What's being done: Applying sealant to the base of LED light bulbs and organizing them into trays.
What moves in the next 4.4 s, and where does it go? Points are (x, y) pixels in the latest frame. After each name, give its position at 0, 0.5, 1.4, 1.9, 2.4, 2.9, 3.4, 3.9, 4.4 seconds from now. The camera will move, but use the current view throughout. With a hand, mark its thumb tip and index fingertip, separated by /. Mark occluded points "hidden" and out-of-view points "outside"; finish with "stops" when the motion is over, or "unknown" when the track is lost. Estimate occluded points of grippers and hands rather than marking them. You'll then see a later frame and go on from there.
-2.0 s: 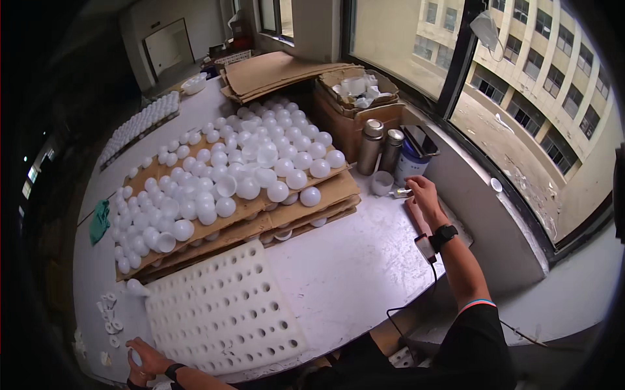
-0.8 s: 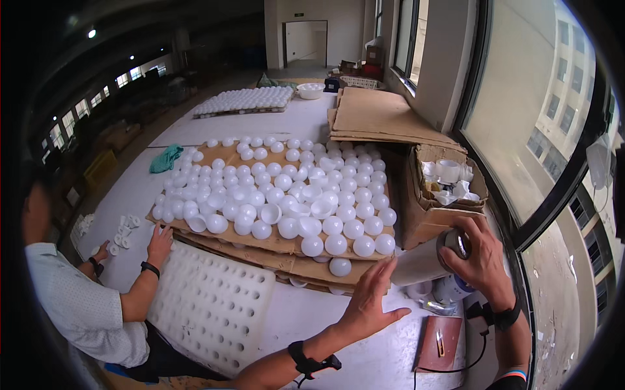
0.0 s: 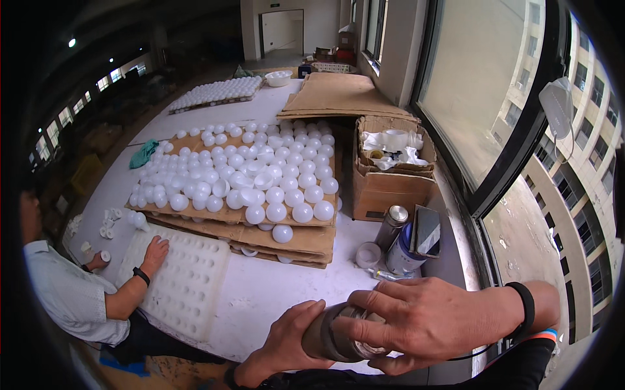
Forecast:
champagne metal thermos body: (322, 333) (289, 331) (311, 354) (284, 345) (289, 372) (302, 364) (273, 356) (241, 354) (239, 330)
round steel thermos lid: (359, 331) (311, 338) (336, 352) (528, 347) hidden hidden hidden hidden hidden
left hand: (336, 359)/(321, 302) (315, 352)/(282, 299) (331, 368)/(309, 313) (299, 374)/(276, 324) (295, 369)/(280, 343) (222, 381)/(289, 340) outside/(236, 341) outside/(183, 353) unknown
right hand: (371, 366)/(345, 320) (328, 380)/(293, 350) (338, 364)/(313, 344) unknown

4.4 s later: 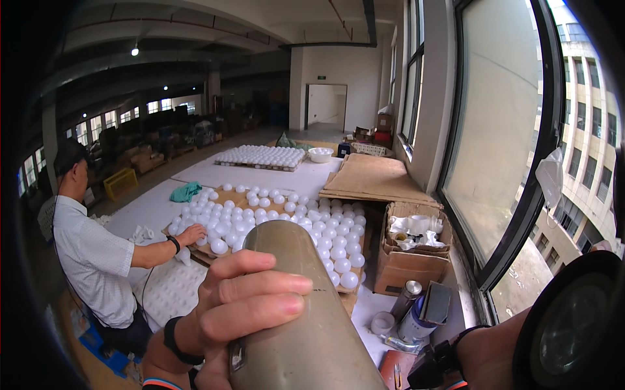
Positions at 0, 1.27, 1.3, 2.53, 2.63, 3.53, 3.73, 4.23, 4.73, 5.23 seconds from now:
champagne metal thermos body: (301, 317) (296, 333) (296, 333) (298, 330) (300, 339) (287, 347) (299, 348) (311, 378) (313, 376) (308, 362)
round steel thermos lid: hidden hidden hidden (574, 345) (568, 348) outside outside (320, 366) (319, 365) (316, 344)
left hand: outside outside outside (294, 380)/(278, 323) outside/(284, 320) (304, 373)/(271, 322) (300, 375)/(274, 321) outside/(320, 348) outside/(313, 353) (310, 379)/(305, 337)

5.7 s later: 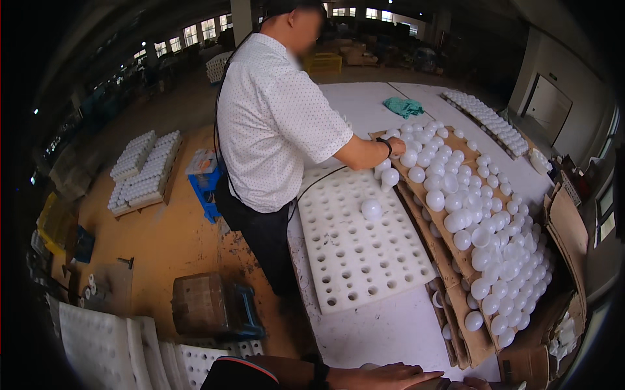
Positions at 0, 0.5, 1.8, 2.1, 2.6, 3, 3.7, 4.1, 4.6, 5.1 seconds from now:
champagne metal thermos body: (428, 385) outside outside (474, 385) (515, 357) (504, 355) (502, 360) stops
round steel thermos lid: outside outside outside outside (532, 358) (521, 354) stops
white plastic bulb dome: hidden hidden hidden hidden hidden hidden (439, 358) (402, 379) (412, 368) (411, 338)
left hand: (414, 385)/(440, 370) outside/(444, 385) outside/(443, 389) (438, 369)/(458, 357) (488, 245)/(493, 241) (482, 248)/(488, 246) (417, 373)/(432, 365) (357, 367)/(367, 359) (356, 346)/(365, 338) (339, 304)/(355, 289)
right hand: outside/(467, 380) outside outside outside/(512, 384) (524, 362)/(543, 350) (514, 356)/(531, 346) (437, 363)/(455, 350) (391, 383)/(411, 372) (434, 373)/(412, 353) (425, 338)/(407, 322)

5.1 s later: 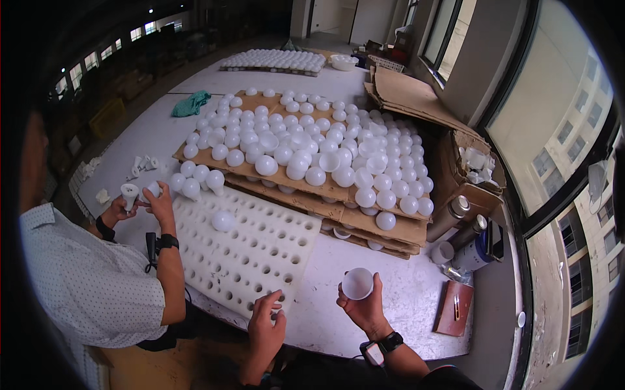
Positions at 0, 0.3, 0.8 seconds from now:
white plastic bulb dome: (357, 284) (352, 188) hidden
left hand: (283, 315)/(279, 295) (271, 347)/(262, 332) (210, 361)/(210, 354)
right hand: (368, 274)/(341, 276) (369, 183)/(346, 189) (262, 287)/(259, 286)

